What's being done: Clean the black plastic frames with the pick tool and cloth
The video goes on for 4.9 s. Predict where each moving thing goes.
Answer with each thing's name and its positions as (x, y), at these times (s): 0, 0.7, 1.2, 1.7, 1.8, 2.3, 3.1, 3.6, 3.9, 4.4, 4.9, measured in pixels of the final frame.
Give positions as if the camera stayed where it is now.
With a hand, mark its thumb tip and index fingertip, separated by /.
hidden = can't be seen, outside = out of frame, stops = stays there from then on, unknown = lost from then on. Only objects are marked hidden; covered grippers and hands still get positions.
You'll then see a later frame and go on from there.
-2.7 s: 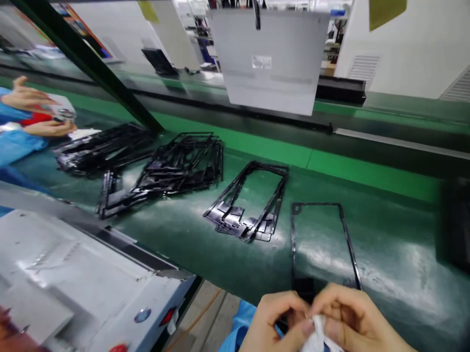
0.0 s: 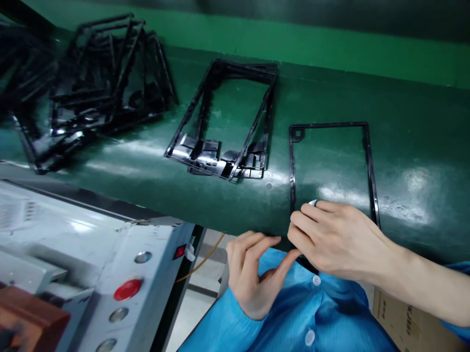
black plastic frame: (334, 194) (348, 208) (356, 217) (367, 228) (366, 236) (368, 237) (363, 233) stops
white cloth wrapped on red pick tool: (311, 204) (308, 214) (291, 232) (312, 191) (323, 186) (311, 192) (296, 189) (295, 189) (294, 192) (293, 196) (292, 201)
left hand: (289, 243)/(280, 242) (295, 245)/(304, 216) (293, 234)/(303, 212) (331, 298)/(333, 285) (309, 285)/(315, 276) (312, 282)/(302, 274) (308, 277)/(302, 271) (330, 283)/(303, 218) (330, 283)/(303, 219) (327, 278)/(303, 218) (326, 281)/(303, 218)
right hand: (299, 229)/(305, 243) (295, 246)/(302, 253) (294, 234)/(302, 241) (326, 188)/(315, 195) (332, 183)/(324, 190) (333, 187)/(318, 199) (309, 183)/(307, 197) (305, 185)/(306, 198) (301, 191)/(306, 206) (300, 189)/(306, 205) (299, 199)/(305, 212)

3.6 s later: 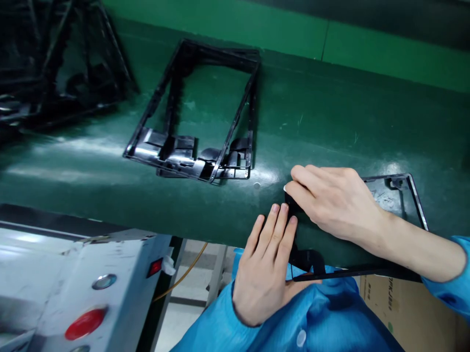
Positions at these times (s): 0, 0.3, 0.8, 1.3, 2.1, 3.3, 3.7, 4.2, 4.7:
black plastic frame: (356, 229) (358, 225) (357, 224) (355, 226) (351, 225) (348, 217) (350, 220) stops
white cloth wrapped on red pick tool: (286, 188) (285, 191) (285, 196) (284, 201) (283, 190) (305, 230) (304, 235) (296, 237) (288, 239)
left hand: (326, 281)/(295, 218) (325, 280)/(296, 218) (323, 276)/(296, 218) (322, 279)/(296, 218) (310, 279)/(288, 241) (300, 273)/(288, 240) (302, 272)/(283, 227) (300, 274)/(292, 216) (302, 274)/(294, 216)
right hand: (297, 183)/(298, 196) (293, 191)/(299, 205) (291, 188)/(298, 203) (292, 199)/(298, 211) (294, 187)/(292, 197) (297, 264)/(299, 266) (299, 264)/(301, 267) (306, 229)/(295, 236) (303, 238)/(294, 248)

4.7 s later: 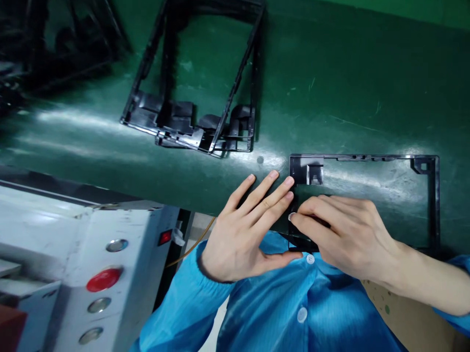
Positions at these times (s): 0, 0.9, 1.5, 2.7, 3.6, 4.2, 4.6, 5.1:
black plastic frame: (364, 203) (362, 208) (361, 204) (365, 207) (358, 217) (355, 219) (357, 219) (339, 227)
white cloth wrapped on red pick tool: (292, 217) (307, 227) (306, 221) (317, 224) (368, 168) (312, 141) (297, 146) (306, 136)
left hand: (305, 253)/(300, 193) (302, 251)/(298, 195) (304, 247)/(295, 194) (301, 246)/(300, 192) (342, 269)/(328, 235) (327, 260)/(316, 240) (337, 270)/(325, 244) (310, 293)/(294, 253)
right hand: (309, 216)/(299, 226) (296, 249)/(302, 257) (318, 212)/(301, 221) (306, 256)/(315, 269) (359, 157)/(350, 163) (312, 137)/(305, 155) (311, 143)/(312, 164) (316, 133)/(316, 144)

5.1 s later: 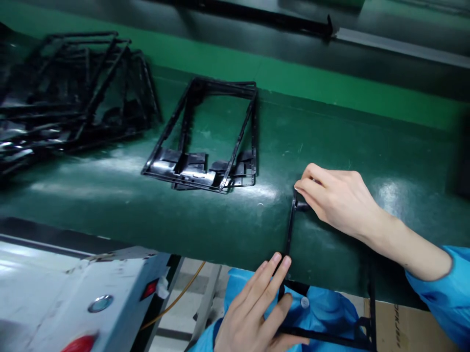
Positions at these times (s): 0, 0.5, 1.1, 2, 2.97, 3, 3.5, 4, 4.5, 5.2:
black plastic frame: (330, 266) (329, 262) (323, 257) (322, 253) (320, 249) (320, 249) (320, 244) stops
white cloth wrapped on red pick tool: (297, 187) (321, 205) (306, 182) (295, 195) (288, 212) (288, 212) (278, 240) (278, 233) (282, 212) (283, 200)
left hand: (308, 346)/(290, 298) (305, 340)/(292, 298) (305, 334)/(290, 272) (303, 331)/(288, 266) (290, 323)/(275, 272) (290, 323)/(275, 272) (287, 321)/(276, 273) (288, 320)/(277, 274) stops
right hand: (304, 186)/(304, 193) (310, 199)/(311, 198) (321, 180)/(310, 187) (301, 190)/(305, 206) (293, 208)/(298, 224) (292, 211)/(298, 227) (280, 240)/(292, 253) (282, 233)/(291, 245) (287, 218)/(290, 227) (290, 194)/(292, 206)

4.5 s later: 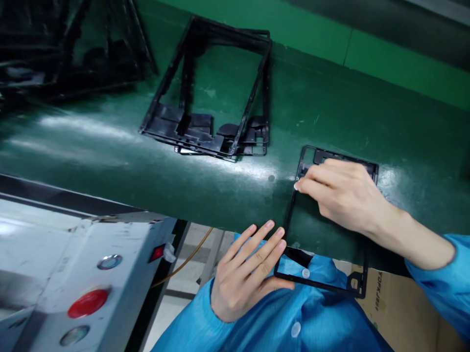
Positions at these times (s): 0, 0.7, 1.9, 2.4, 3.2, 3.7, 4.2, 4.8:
black plastic frame: (330, 219) (330, 219) (327, 211) (343, 201) (346, 200) (342, 198) (340, 197) (338, 200)
white cloth wrapped on red pick tool: (297, 185) (298, 173) (285, 250) (310, 228) (310, 213) (308, 201) (310, 192) (307, 199)
left hand: (295, 285)/(286, 245) (295, 285)/(286, 247) (280, 266)/(282, 235) (296, 250)/(286, 219) (290, 244)/(297, 228) stops
right hand: (304, 189)/(303, 201) (307, 166)/(305, 180) (280, 274)/(291, 282) (320, 221)/(314, 232) (323, 212)/(313, 218) (321, 195)/(314, 207) (321, 186)/(315, 198) (318, 189)/(313, 201)

